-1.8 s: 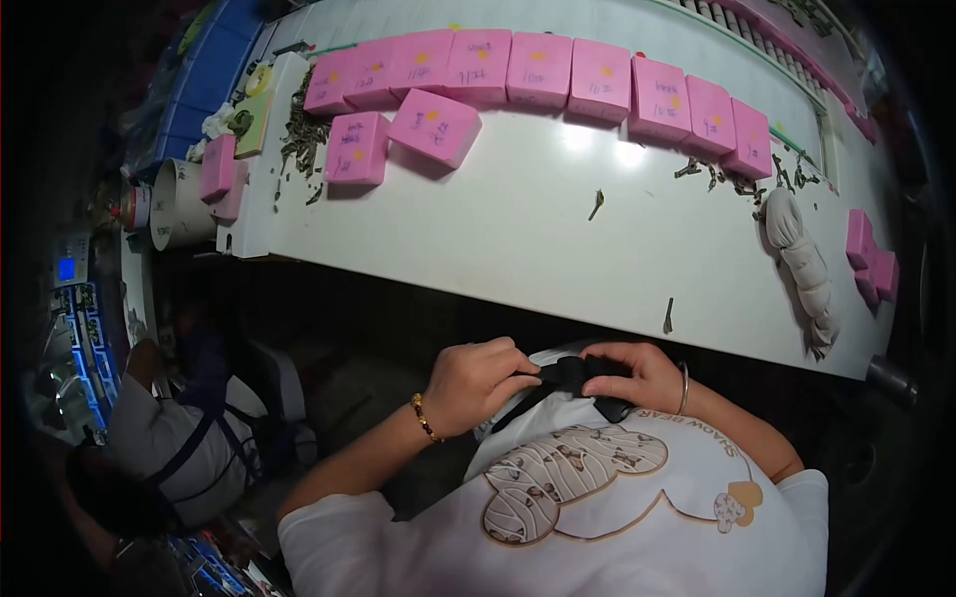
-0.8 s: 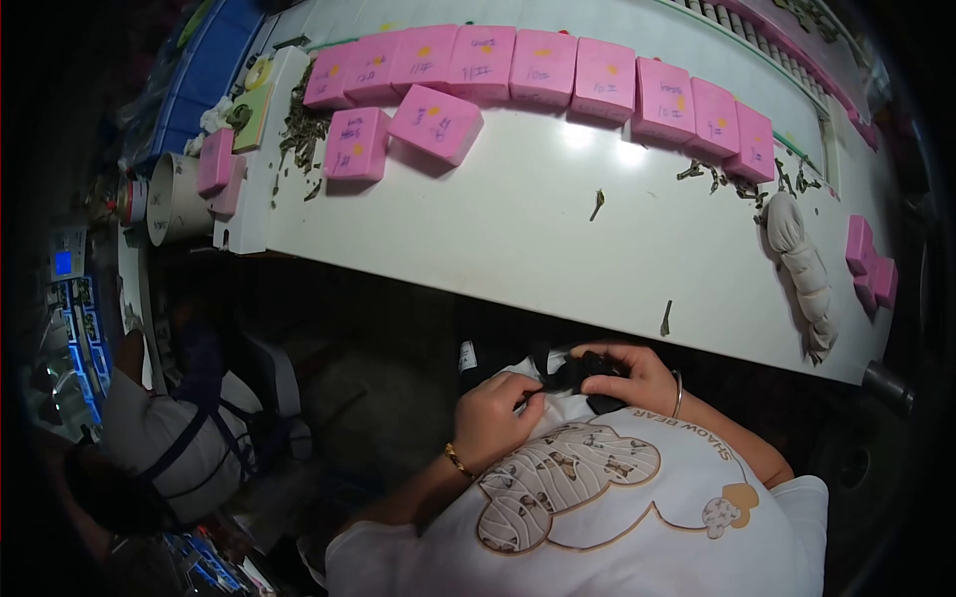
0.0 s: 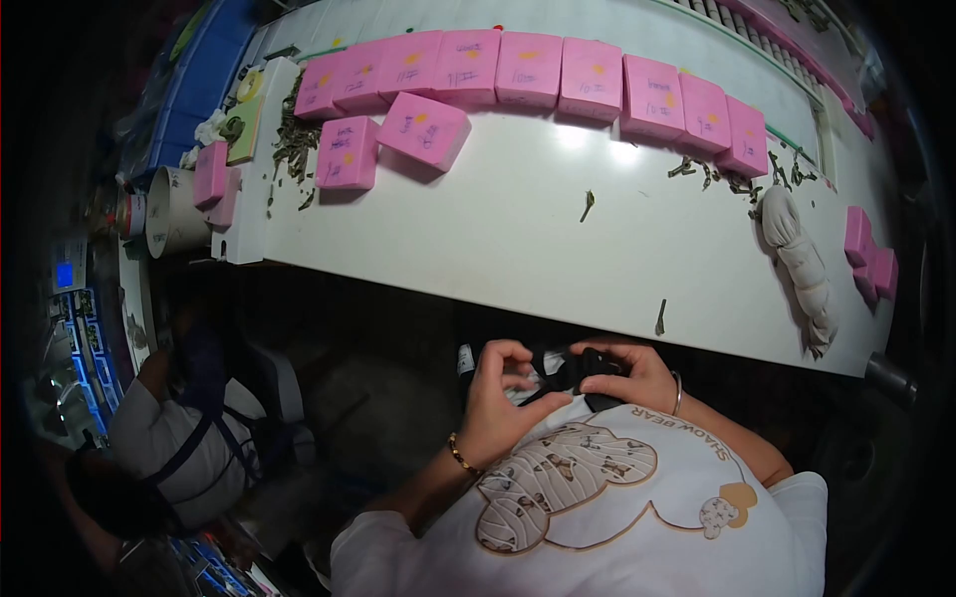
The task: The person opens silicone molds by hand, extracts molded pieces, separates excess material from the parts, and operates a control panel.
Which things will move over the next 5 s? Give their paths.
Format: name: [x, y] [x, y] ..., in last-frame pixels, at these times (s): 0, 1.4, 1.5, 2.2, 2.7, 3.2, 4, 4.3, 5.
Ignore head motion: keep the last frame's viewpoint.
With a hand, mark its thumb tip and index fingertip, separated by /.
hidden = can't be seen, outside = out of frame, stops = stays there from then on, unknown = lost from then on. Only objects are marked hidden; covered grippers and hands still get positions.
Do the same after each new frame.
pink silicone mold: [424, 131] [424, 131] [424, 131] [424, 131] [424, 131] [424, 131] [529, 170] [728, 238] [716, 242]
left hand: [561, 398]/[525, 339] [599, 383]/[595, 347] [595, 379]/[590, 347] [609, 388]/[602, 344] [589, 395]/[578, 351] [553, 394]/[542, 368] [551, 204]/[520, 149] [714, 259]/[729, 207] [693, 258]/[715, 220]
right hand: [581, 387]/[571, 350] [625, 341]/[614, 333] [624, 344]/[615, 332] [609, 348]/[603, 346] [628, 373]/[618, 351] [665, 391]/[678, 381] [706, 270]/[696, 245] [762, 274]/[788, 258] [749, 269]/[755, 246]

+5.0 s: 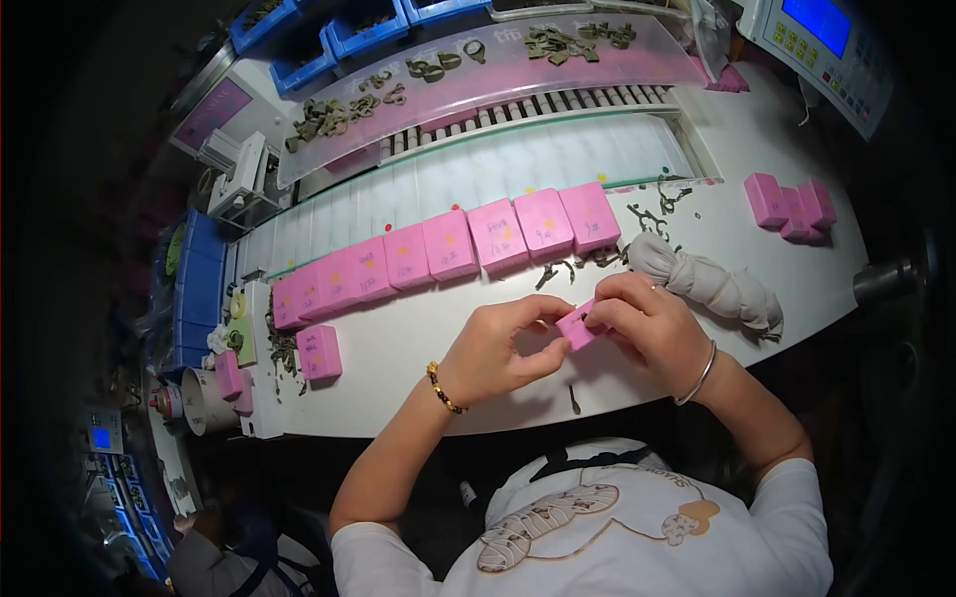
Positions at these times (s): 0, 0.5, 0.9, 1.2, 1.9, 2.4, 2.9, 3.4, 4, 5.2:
pink silicone mold: [581, 324] [584, 334] [588, 332] [576, 311] [588, 336] [571, 332] [572, 291] [574, 338] [589, 355] [584, 357]
tied white cloth powder bag: [707, 284] [707, 284] [707, 284] [707, 284] [707, 284] [698, 279] [633, 314] [696, 291] [770, 241] [770, 241]
dark green wax ring: hidden [585, 325] [584, 324] [586, 323] [637, 292] [606, 291] [606, 291] [606, 291] [613, 299] [622, 332]
pink and yellow mold core piece: hidden [573, 328] [572, 329] [574, 329] [635, 308] [609, 308] [609, 308] [609, 308] [610, 313] [603, 347]
pink and yellow mold core piece: hidden [599, 322] [599, 320] [600, 312] [602, 291] [603, 277] [603, 277] [603, 277] hidden [641, 331]
left hand: [556, 349]/[567, 310] [548, 312]/[568, 306] [594, 379]/[585, 305] [596, 371]/[586, 302] [601, 380]/[586, 298] [581, 389]/[566, 297] [577, 382]/[566, 292] [581, 381]/[571, 315] [587, 376]/[585, 350] [598, 360]/[604, 329]
right hand: [610, 332]/[596, 316] [608, 381]/[601, 365] [617, 391]/[626, 351] [565, 336]/[593, 270] [635, 314]/[639, 281] [669, 295]/[659, 236] [591, 352]/[558, 338] [675, 321]/[639, 304] [616, 320]/[614, 293] [604, 355]/[603, 326]

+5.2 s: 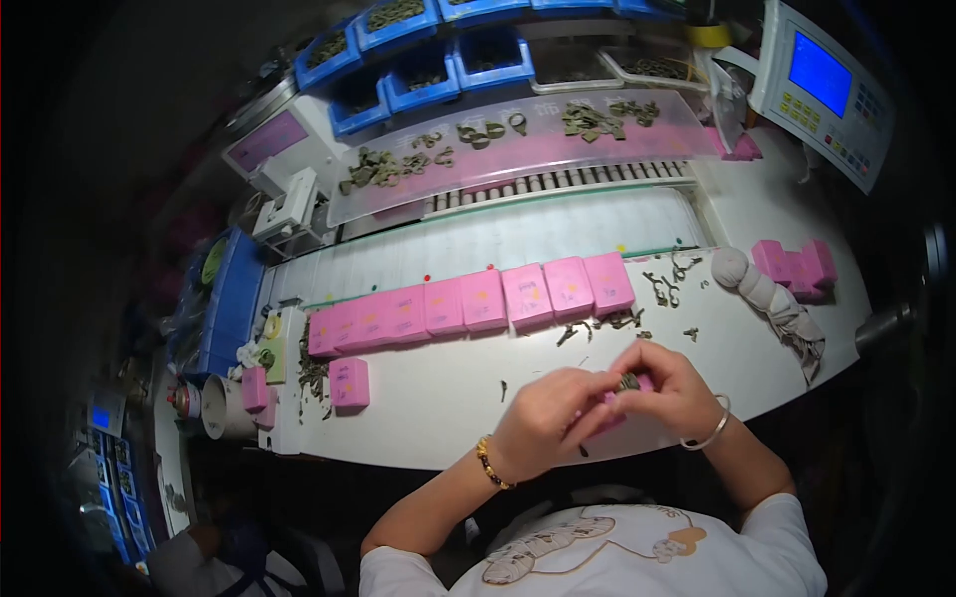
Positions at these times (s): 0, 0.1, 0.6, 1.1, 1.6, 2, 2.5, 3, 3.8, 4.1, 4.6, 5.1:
dark green wax ring: [629, 382] [630, 400] [637, 493] [615, 319] [589, 331] [581, 345] [595, 332] hidden hidden hidden hidden hidden
pink and yellow mold core piece: [612, 394] [614, 413] [615, 503] [547, 371] hidden hidden hidden hidden [544, 277] [587, 367] [609, 391] [614, 393]
pink and yellow mold core piece: [645, 382] [647, 399] hidden hidden hidden hidden hidden hidden [635, 321] [637, 353] [633, 386] [633, 389]
dark green wax sprue: hidden hidden [651, 515] [615, 358] [596, 349] [582, 343] [566, 336] [499, 285] [558, 358] stops
left hand: [607, 405]/[614, 378] [612, 425]/[618, 397] [616, 516]/[615, 498] [520, 344]/[552, 347] [580, 349]/[574, 351] [564, 354]/[579, 380] [571, 372]/[561, 316] [492, 291]/[491, 295] [535, 278]/[539, 255] [586, 383]/[578, 356] [605, 408]/[599, 381] [616, 407]/[608, 381]
right hand: [612, 402]/[613, 377] [614, 421]/[617, 397] [636, 499]/[635, 486] [619, 307]/[600, 321] [584, 345]/[575, 311] [585, 346]/[558, 315] [600, 331]/[581, 278] [590, 293]/[581, 268] [641, 318]/[632, 305] [645, 366]/[640, 343] [635, 397]/[636, 372] [626, 406]/[630, 382]

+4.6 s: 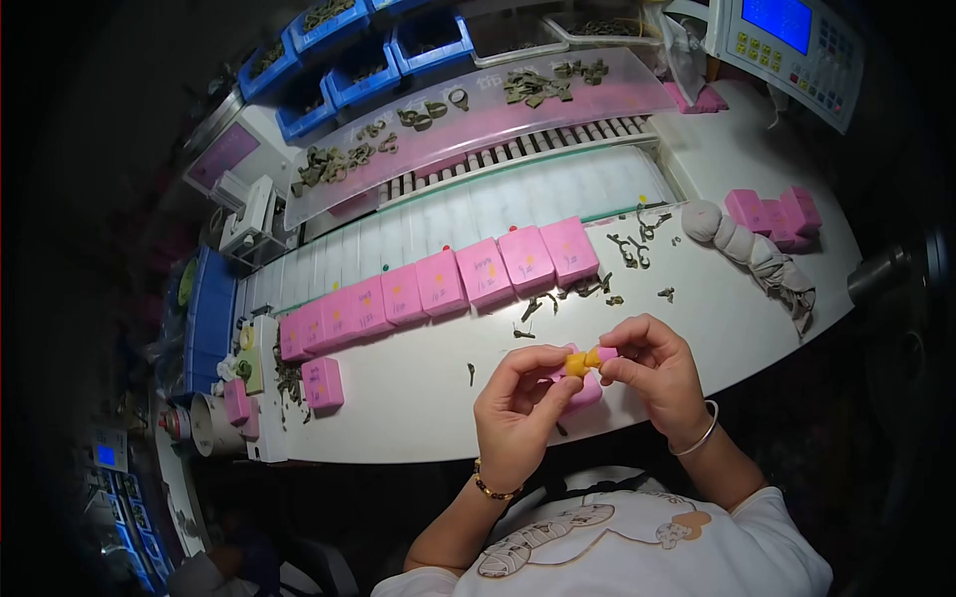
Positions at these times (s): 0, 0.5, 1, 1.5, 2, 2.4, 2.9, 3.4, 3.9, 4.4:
pink silicone mold: [584, 391] [584, 391] [584, 391] [584, 391] [584, 391] [584, 391] [562, 370] [561, 365] [560, 361] [575, 366]
pink and yellow mold core piece: [574, 364] [579, 366] [635, 314] [717, 231] [703, 226] [690, 281] [583, 398] [600, 409] [571, 379] [582, 384]
pink and yellow mold core piece: [600, 357] [600, 359] [642, 297] [721, 220] [705, 214] [695, 255] [584, 375] [604, 385] [576, 363] hidden
left hand: [572, 383]/[560, 354] [584, 381]/[570, 353] [580, 368]/[594, 335] [518, 366]/[509, 341] [516, 387]/[507, 362] [574, 424]/[573, 371] [562, 403]/[544, 365] [571, 401]/[551, 374] [590, 394]/[556, 374] [592, 405]/[576, 382]
right hand: [604, 368]/[603, 340] [595, 378]/[594, 352] [630, 329]/[628, 283] [717, 242]/[716, 211] [702, 235]/[704, 209] [683, 303]/[694, 238] [587, 408]/[584, 353] [593, 423]/[602, 367] [572, 392]/[580, 343] [573, 401]/[592, 353]

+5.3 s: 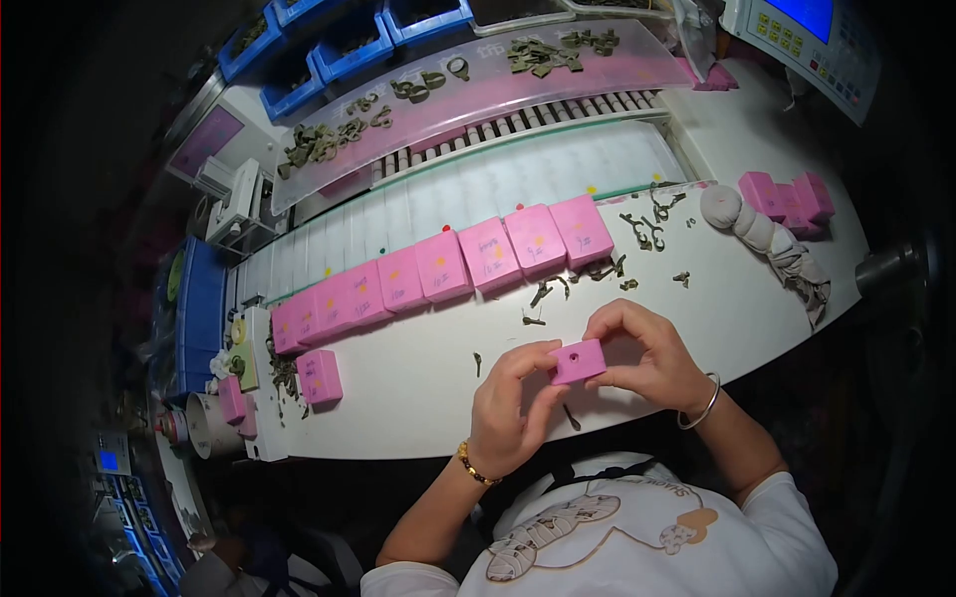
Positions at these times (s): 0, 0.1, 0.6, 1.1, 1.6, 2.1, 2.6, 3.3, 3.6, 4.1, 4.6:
pink silicone mold: [577, 361] [574, 354] [562, 320] [353, 197] [337, 195] [276, 164] stops
pink silicone mold: [318, 376] [318, 376] [318, 376] [318, 376] [320, 376] [321, 376] [323, 376] [386, 378] stops
left hand: [562, 387]/[548, 353] [558, 374]/[542, 341] [580, 340]/[551, 306] [385, 217]/[359, 217] [366, 242]/[327, 227] [345, 345]/[287, 322] [343, 379]/[302, 358] [410, 384]/[370, 354] [409, 385]/[370, 353] [413, 390]/[370, 354] [404, 394]/[355, 356]
right hand: [590, 381]/[593, 341] [585, 375]/[593, 332] [589, 312]/[597, 295] [772, 189]/[778, 169] [830, 98]/[842, 88] [816, 111]/[828, 99] [824, 112]/[836, 100] [838, 110]/[849, 103] [855, 110]/[852, 91] [853, 115]/[855, 102] [740, 191]/[744, 158]

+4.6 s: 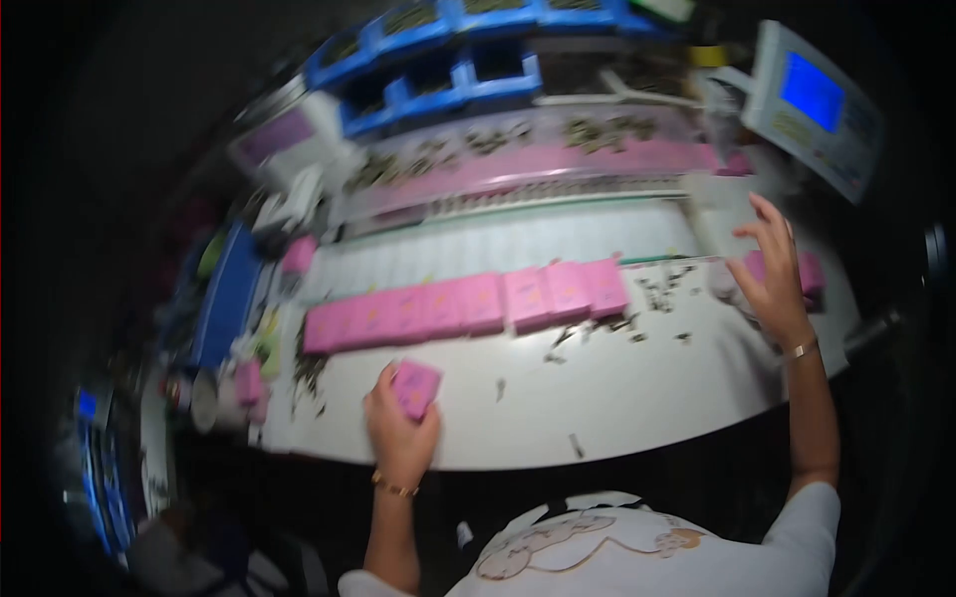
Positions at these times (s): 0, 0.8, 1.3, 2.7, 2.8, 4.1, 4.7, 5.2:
pink silicone mold: [414, 388] [617, 383] [636, 389] [563, 360] [506, 361] [446, 359] stops
pink silicone mold: [756, 269] [756, 269] [756, 269] [758, 273] [766, 258] [579, 401] stops
green wax ring on pink and yellow core: hidden hidden hidden hidden hidden [579, 392] [579, 390] [623, 364]
left hand: [429, 405]/[392, 363] [597, 432]/[584, 375] [554, 395]/[558, 386] [576, 406]/[594, 394] [537, 399]/[548, 388] [547, 370]/[562, 361] [593, 442]/[588, 370] [591, 445]/[581, 368]
right hand: [738, 263]/[743, 236] [622, 406]/[623, 365] [627, 392]/[622, 362] [769, 286]/[759, 250] [773, 278]/[770, 238] [592, 443]/[588, 436] [587, 417]/[608, 370] [616, 382]/[619, 347]

